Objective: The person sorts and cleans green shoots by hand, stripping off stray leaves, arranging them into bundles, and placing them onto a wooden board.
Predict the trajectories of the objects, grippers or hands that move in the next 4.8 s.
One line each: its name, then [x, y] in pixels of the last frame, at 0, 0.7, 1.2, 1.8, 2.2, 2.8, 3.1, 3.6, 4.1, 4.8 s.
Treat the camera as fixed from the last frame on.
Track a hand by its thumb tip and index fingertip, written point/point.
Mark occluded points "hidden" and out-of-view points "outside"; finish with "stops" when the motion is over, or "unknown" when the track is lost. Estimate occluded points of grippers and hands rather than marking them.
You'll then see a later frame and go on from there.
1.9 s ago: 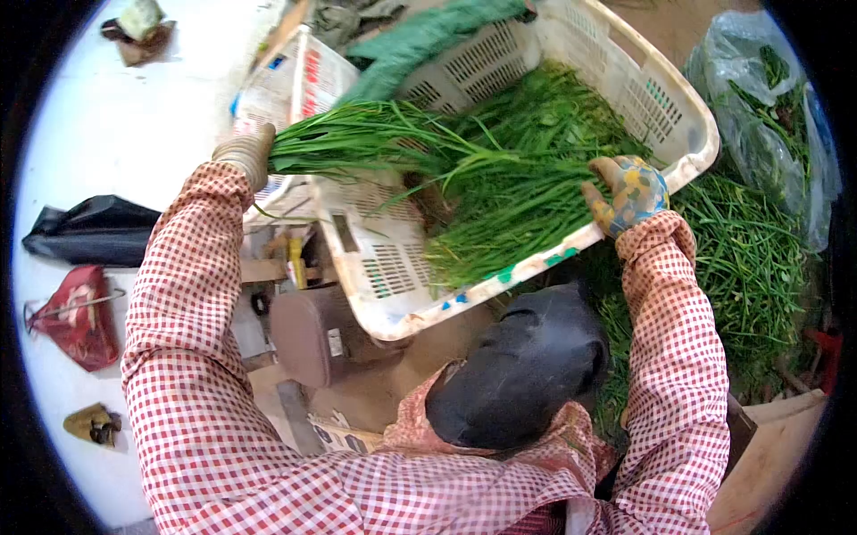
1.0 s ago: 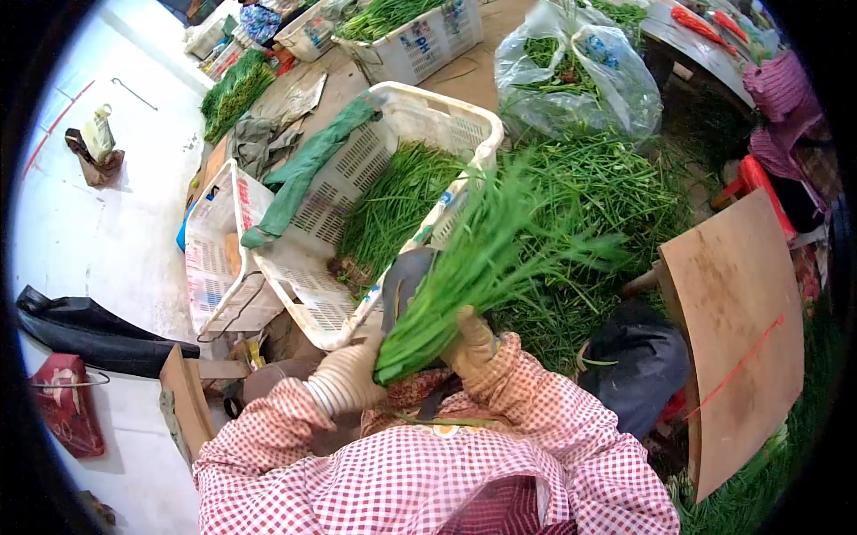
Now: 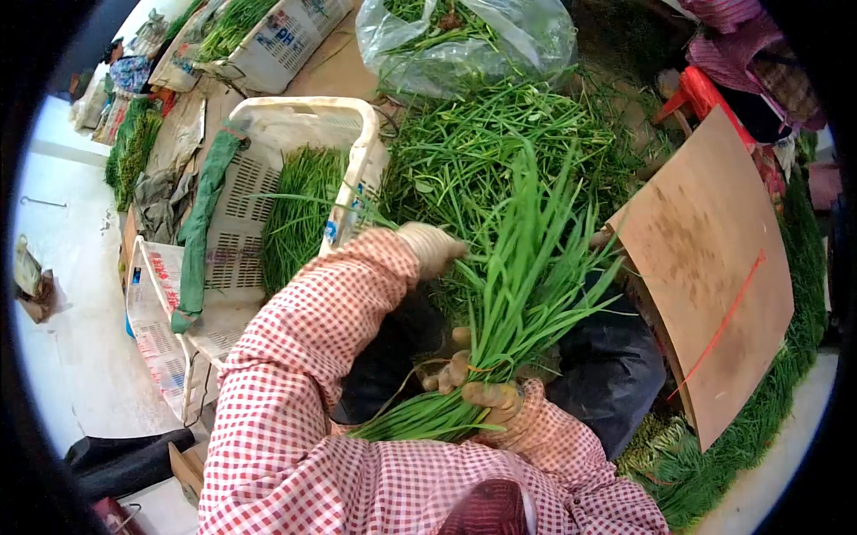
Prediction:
bunch of green shoots: [502, 334] [555, 365] [663, 355] [822, 262] [755, 194] [422, 418] [380, 407] [425, 443] [419, 426] [424, 415]
left hand: [441, 263]/[452, 253] [433, 287]/[427, 262] [519, 374]/[552, 333] [729, 385]/[765, 227] [708, 227]/[710, 198] [442, 377]/[481, 363] [406, 429]/[440, 389] [429, 483]/[465, 435] [442, 455]/[441, 396] [440, 442]/[432, 393]
right hand: [472, 388]/[457, 329] [565, 365]/[563, 337] [622, 412]/[630, 380] [822, 317]/[809, 221] [804, 272]/[791, 207] [383, 461]/[360, 445] [454, 433]/[443, 386] [564, 279]/[546, 284] [477, 401]/[507, 360] [473, 362]/[473, 335]

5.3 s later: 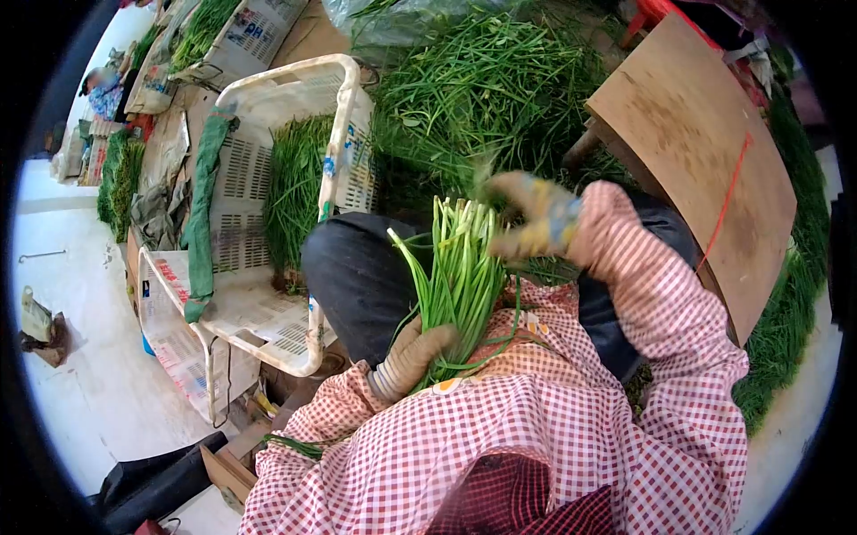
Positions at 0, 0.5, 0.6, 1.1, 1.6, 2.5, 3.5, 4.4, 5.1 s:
bunch of green shoots: [449, 321] [450, 319] [452, 319] [451, 320] [454, 328] [429, 336] [445, 331] [446, 327] [435, 297]
left hand: [451, 332]/[467, 304] [453, 325]/[467, 300] [454, 327]/[467, 302] [462, 332]/[460, 298] [466, 347]/[459, 305] [425, 370]/[443, 316] [455, 362]/[464, 308] [461, 352]/[466, 310] [440, 318]/[448, 294]
right hand: [494, 234]/[491, 180] [495, 168]/[495, 167] [517, 139]/[514, 135] [531, 153]/[520, 132] [498, 174]/[495, 170] [500, 153]/[498, 156] [495, 281]/[481, 251] [499, 254]/[476, 226] [479, 202]/[479, 202]

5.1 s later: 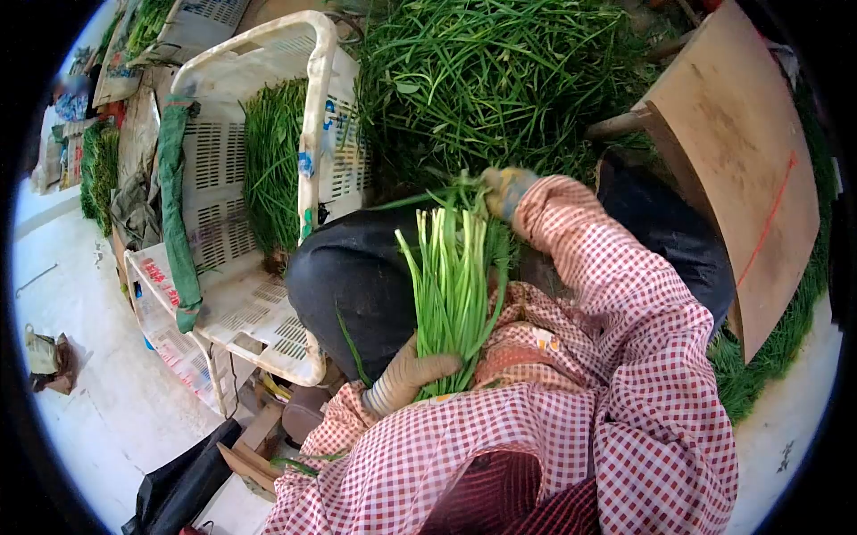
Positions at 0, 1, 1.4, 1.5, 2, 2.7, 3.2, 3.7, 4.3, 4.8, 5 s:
bunch of green shoots: [449, 332] [453, 352] [396, 364] [404, 372] [398, 396] [485, 408] [479, 421] [473, 424] [474, 420] [626, 311] [581, 207]
left hand: [457, 365]/[462, 321] [446, 406]/[473, 351] [389, 407]/[422, 375] [398, 421]/[423, 378] [385, 440]/[423, 389] [489, 431]/[493, 371] [493, 364]/[490, 343] [474, 323]/[495, 314] [518, 328]/[516, 302] [320, 227]/[296, 172] [267, 291]/[244, 251]
right hand: [496, 193]/[495, 190] [465, 166]/[466, 167] [539, 184]/[547, 158] [524, 224]/[520, 194] [582, 189]/[587, 167] [535, 370]/[529, 284] [538, 346]/[531, 313] [521, 367]/[527, 303] [543, 359]/[550, 302] unknown

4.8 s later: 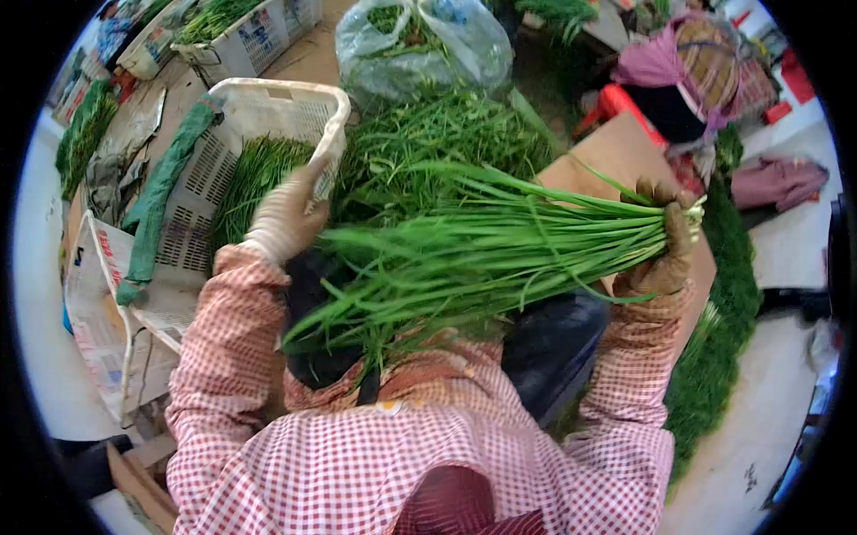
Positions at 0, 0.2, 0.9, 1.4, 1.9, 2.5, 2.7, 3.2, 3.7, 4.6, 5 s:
bunch of green shoots: [502, 247] [476, 213] [455, 204] [418, 211] [469, 227] [426, 231] [432, 230] [409, 218] [368, 159] [584, 168] [666, 181]
left hand: [324, 204]/[330, 162] [298, 204]/[305, 171] [506, 253]/[553, 257] [457, 296]/[459, 274] [459, 345]/[472, 302] [432, 341]/[439, 316] [439, 342]/[444, 314] [422, 323]/[426, 291] [399, 224]/[404, 211] [525, 303]/[500, 204] [678, 220]/[678, 188]
right hand: [663, 203]/[650, 187] [547, 136]/[544, 140] [553, 213]/[558, 205] [495, 284]/[491, 258] [457, 303]/[446, 259] [531, 279]/[518, 271] [525, 212]/[521, 183] [515, 120]/[512, 117] [498, 271]/[501, 239] [543, 207]/[555, 181] [653, 195]/[659, 176]

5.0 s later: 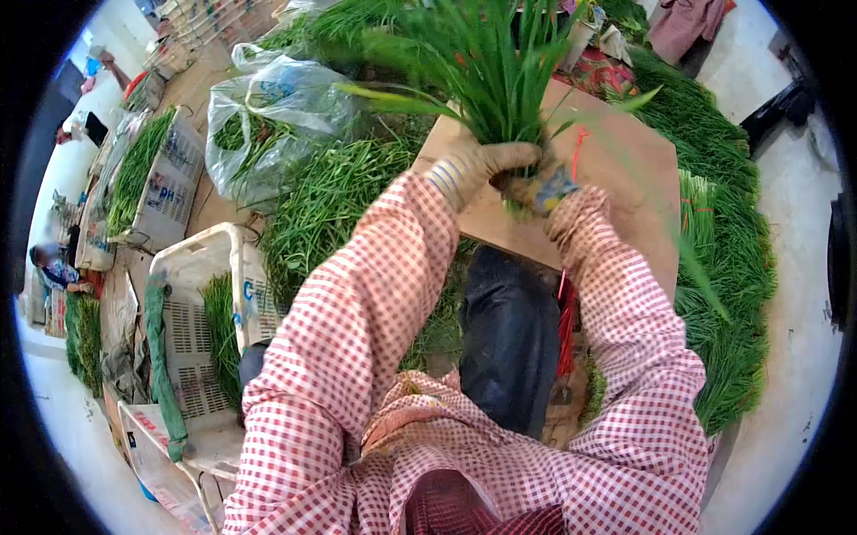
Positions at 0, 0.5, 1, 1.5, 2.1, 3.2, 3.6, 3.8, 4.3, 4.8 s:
bunch of green shoots: [509, 114] [366, 210] [305, 271] [254, 273] [252, 309] [204, 372] [226, 365] [224, 382] [224, 397] [221, 385]
left hand: [534, 153]/[521, 113] [380, 198]/[396, 193] [288, 244]/[295, 245] [221, 257]/[230, 251] [204, 290]/[218, 287] [179, 376]/[176, 325] [202, 367]/[200, 316] [202, 387]/[196, 339] [202, 401]/[195, 349] [200, 380]/[192, 339]
right hand: [510, 137]/[515, 108] [386, 260]/[400, 219] [360, 316]/[325, 294] [403, 353]/[402, 348] [329, 358]/[347, 284] [316, 366]/[318, 339] [326, 345]/[322, 338] [339, 359]/[333, 350] [333, 397]/[337, 387] [338, 401]/[342, 371]

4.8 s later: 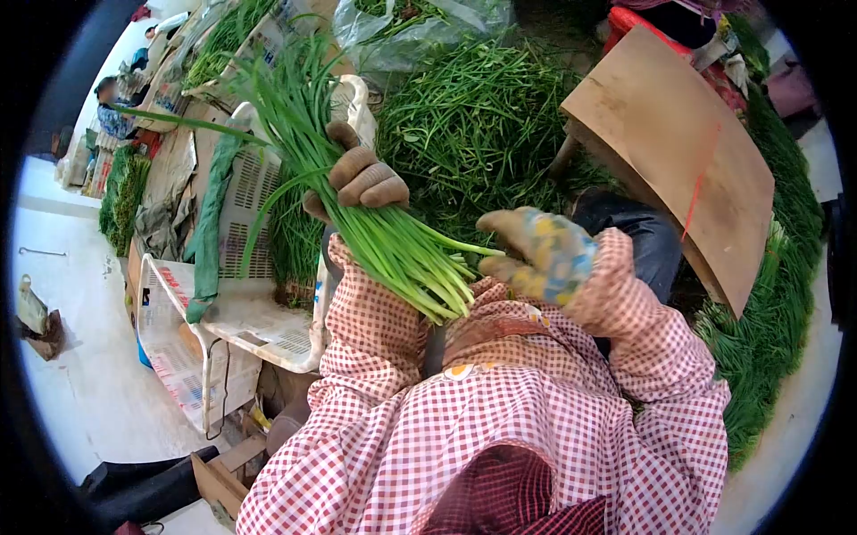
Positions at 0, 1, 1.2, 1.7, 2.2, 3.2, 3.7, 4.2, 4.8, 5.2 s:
bunch of green shoots: [345, 201] [382, 118] [408, 105] [425, 77] [481, 156] [693, 142] [678, 152] [680, 143] [680, 132] [668, 128]
left hand: [313, 189]/[335, 129] [411, 138]/[432, 124] [437, 139]/[456, 126] [490, 150]/[520, 154] [477, 145]/[501, 130] [698, 235]/[706, 218] [688, 195]/[692, 184] [702, 195]/[727, 181] [702, 171]/[709, 158] [703, 168]/[706, 159]
right hand: [495, 260]/[500, 231] [466, 254]/[485, 173] [466, 237]/[477, 183] [503, 126]/[513, 115] [583, 247]/[581, 208] [729, 225]/[738, 197] [717, 237]/[730, 201] [718, 238]/[724, 205] [723, 233]/[730, 204] [697, 218]/[716, 179]

